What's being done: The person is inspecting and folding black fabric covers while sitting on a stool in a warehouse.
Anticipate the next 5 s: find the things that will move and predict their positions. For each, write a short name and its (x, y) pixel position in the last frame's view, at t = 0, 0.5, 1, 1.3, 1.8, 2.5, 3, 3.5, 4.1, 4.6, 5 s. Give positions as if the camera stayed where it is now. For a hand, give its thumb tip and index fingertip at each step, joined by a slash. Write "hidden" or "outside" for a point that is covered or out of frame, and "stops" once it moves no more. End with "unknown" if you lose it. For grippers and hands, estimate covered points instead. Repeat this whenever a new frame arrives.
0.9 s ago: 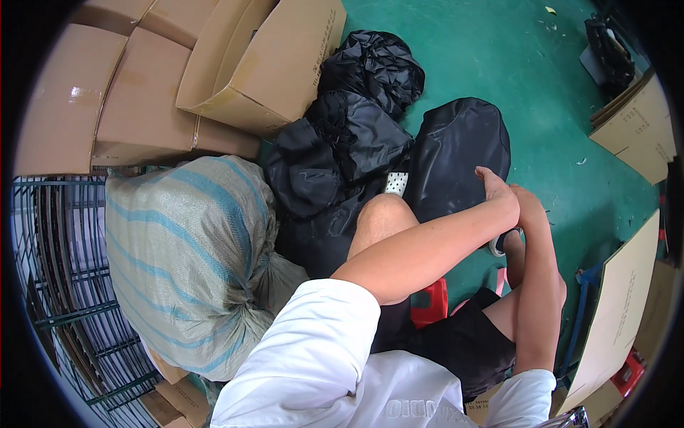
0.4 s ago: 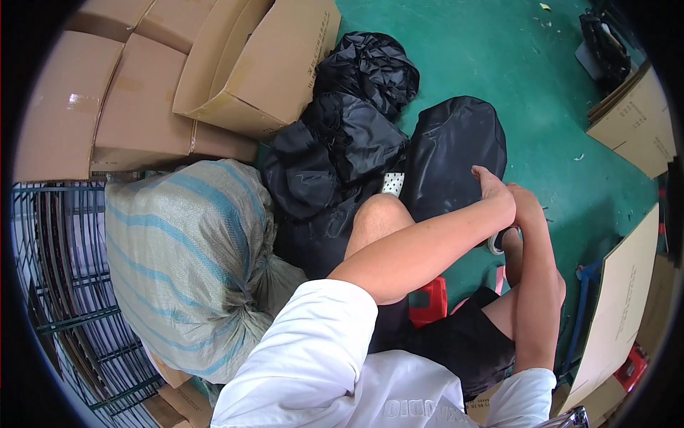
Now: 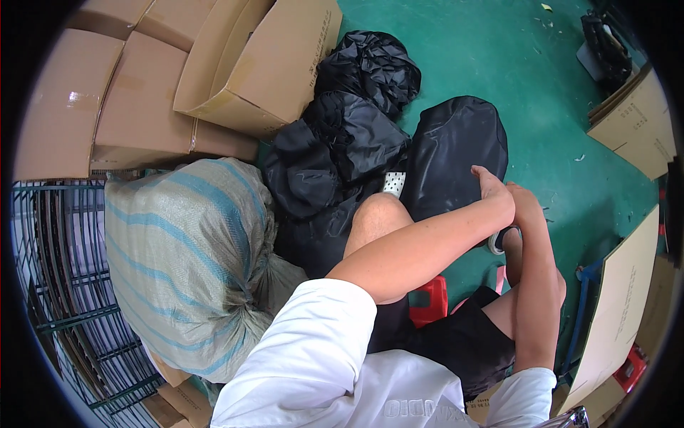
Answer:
right hand: (498, 211)/(502, 196) (488, 202)/(490, 187) (499, 211)/(499, 194) (496, 206)/(497, 191) (497, 207)/(498, 193) (494, 205)/(493, 189) (496, 206)/(494, 190) (587, 215)/(591, 194) (615, 343)/(641, 326) (607, 349)/(641, 346) (552, 190)/(557, 180)

